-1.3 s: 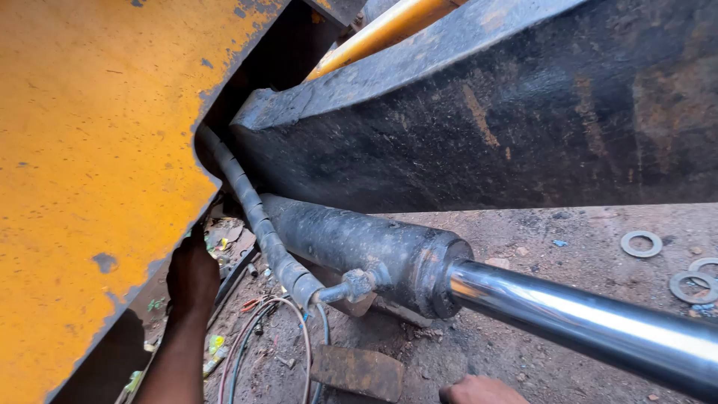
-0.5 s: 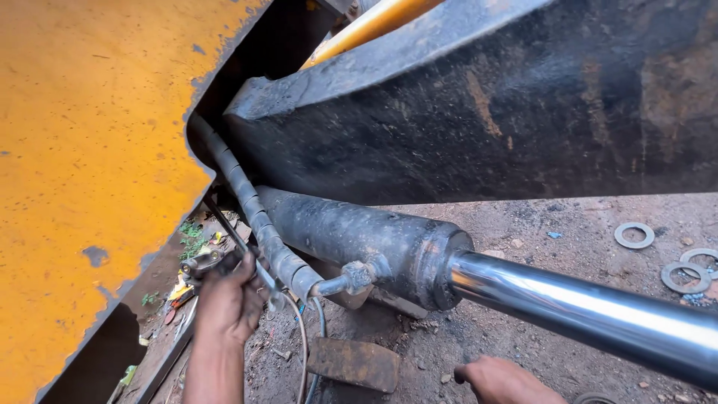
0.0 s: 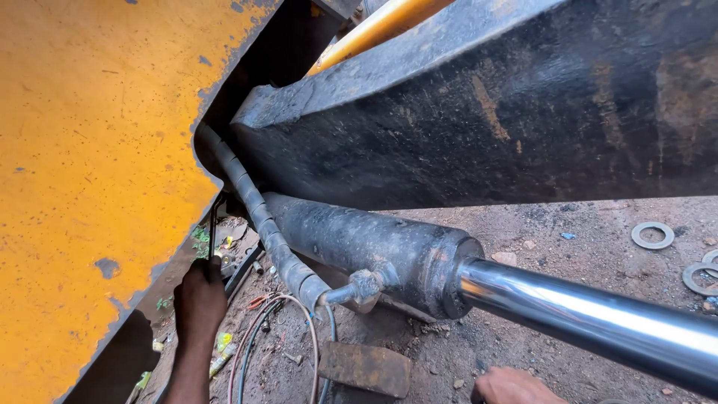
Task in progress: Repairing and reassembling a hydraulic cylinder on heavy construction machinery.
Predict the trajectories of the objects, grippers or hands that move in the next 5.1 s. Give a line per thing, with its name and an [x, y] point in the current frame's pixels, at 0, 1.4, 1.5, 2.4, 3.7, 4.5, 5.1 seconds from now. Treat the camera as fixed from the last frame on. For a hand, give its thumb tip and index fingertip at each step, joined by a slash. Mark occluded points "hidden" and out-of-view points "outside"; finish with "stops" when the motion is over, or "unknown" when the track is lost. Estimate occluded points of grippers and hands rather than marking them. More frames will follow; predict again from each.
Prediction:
hydraulic cylinder with chrome rod: [443, 270] [443, 270] [443, 270] [452, 198] [465, 186] [463, 188] [467, 211]
long steel wrench: [211, 247] [219, 297] [219, 297] [219, 297] hidden hidden hidden
left hand: [215, 259]/[216, 272] [278, 289]/[286, 292] [232, 224]/[238, 217] [236, 173]/[239, 168] [223, 181]/[228, 174] [222, 176]/[227, 170] [244, 180]/[252, 176]
right hand: [480, 399]/[489, 401] [536, 252]/[556, 203] [561, 256]/[568, 197] [526, 243]/[530, 191] [546, 232]/[553, 173] [551, 229]/[558, 171] [528, 259]/[544, 203]

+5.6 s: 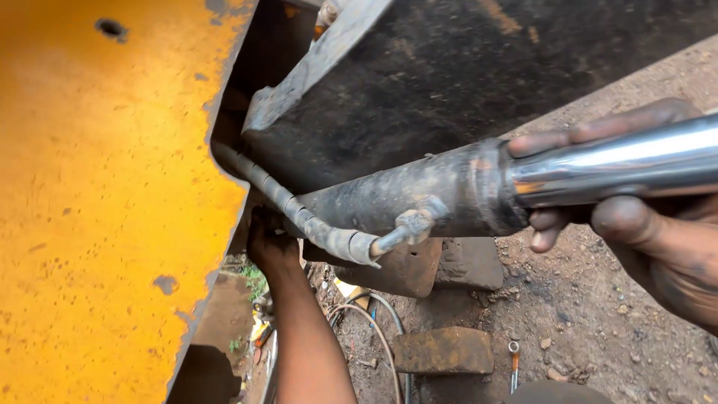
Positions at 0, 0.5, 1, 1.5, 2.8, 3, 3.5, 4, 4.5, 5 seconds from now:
left hand: [253, 216]/[259, 211] [250, 227]/[256, 216] [242, 228]/[247, 217] [247, 221]/[253, 212] [244, 223]/[253, 211] [241, 226]/[251, 213] [239, 227]/[249, 214] [240, 226]/[250, 215] [246, 227]/[249, 215] [271, 263]/[276, 252]
right hand: [610, 206]/[580, 136] [622, 191]/[595, 116] [622, 193]/[595, 117] [610, 191]/[595, 121] [592, 196]/[579, 124] [590, 195]/[583, 121] [580, 193]/[578, 125] [578, 197]/[580, 127] [571, 199]/[579, 129] [555, 199]/[568, 132]

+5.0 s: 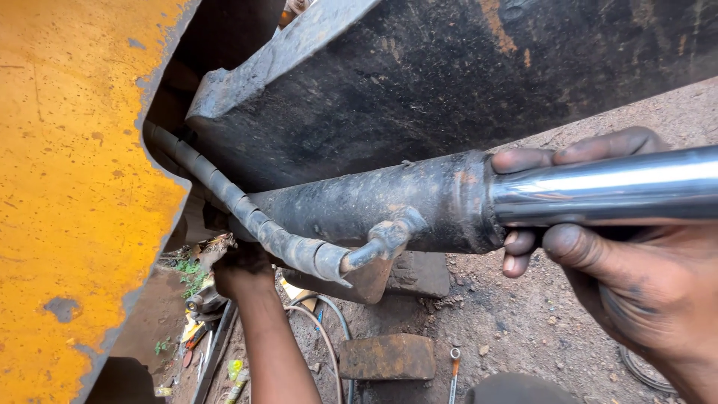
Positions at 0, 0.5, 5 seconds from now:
left hand: [224, 259]/[230, 247] [205, 222]/[257, 216] outside
right hand: [557, 226]/[573, 157] [541, 224]/[559, 160] unknown

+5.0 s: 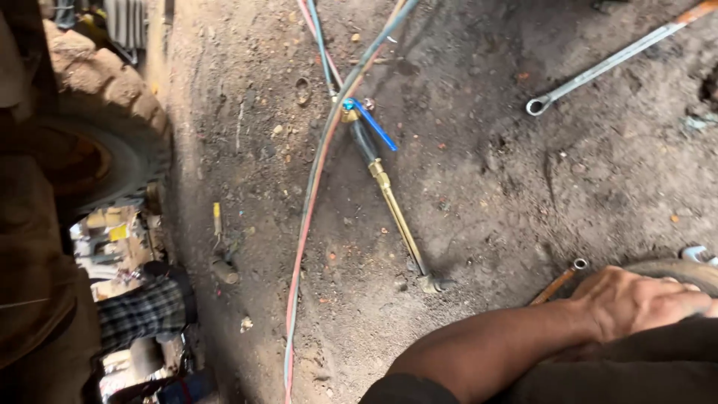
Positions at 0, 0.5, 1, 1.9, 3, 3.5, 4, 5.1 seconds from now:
left hand: [689, 330]/[707, 304] [690, 335]/[714, 305] [655, 319]/[688, 302] outside unknown

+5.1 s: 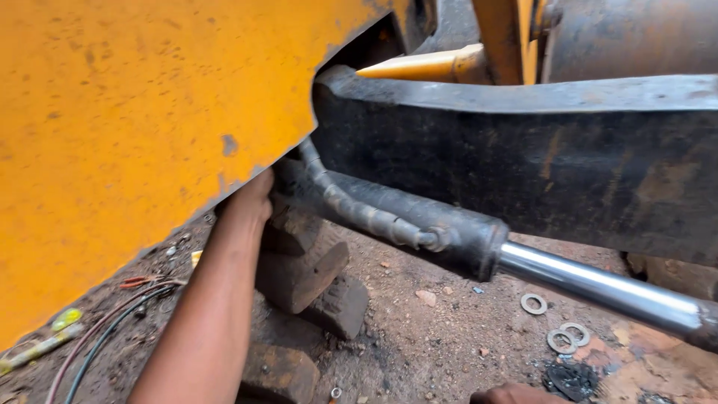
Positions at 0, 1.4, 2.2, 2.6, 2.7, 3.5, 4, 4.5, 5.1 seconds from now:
left hand: [257, 150]/[245, 151] [432, 403]/[415, 388] [416, 396]/[410, 364] [424, 403]/[407, 384] [422, 403]/[405, 383] outside/[403, 382] outside/[401, 373] outside/[395, 376] outside/[396, 365]
right hand: outside outside outside/[473, 400] outside outside outside/[477, 403] outside stops

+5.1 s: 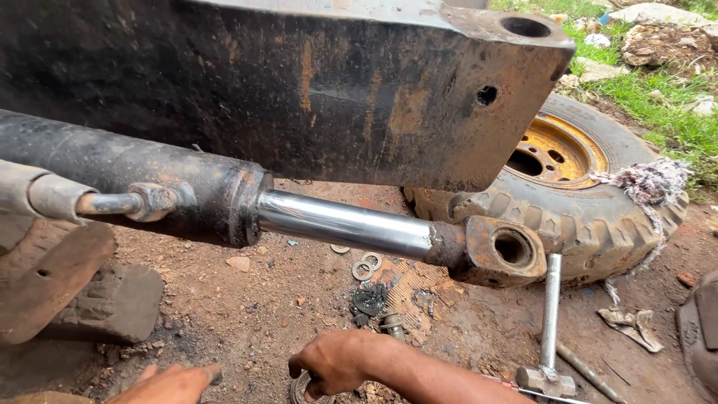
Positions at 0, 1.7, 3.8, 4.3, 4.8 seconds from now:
right hand: [306, 401]/[293, 376] [311, 395]/[297, 373] [344, 357]/[331, 328] outside/[683, 242] outside

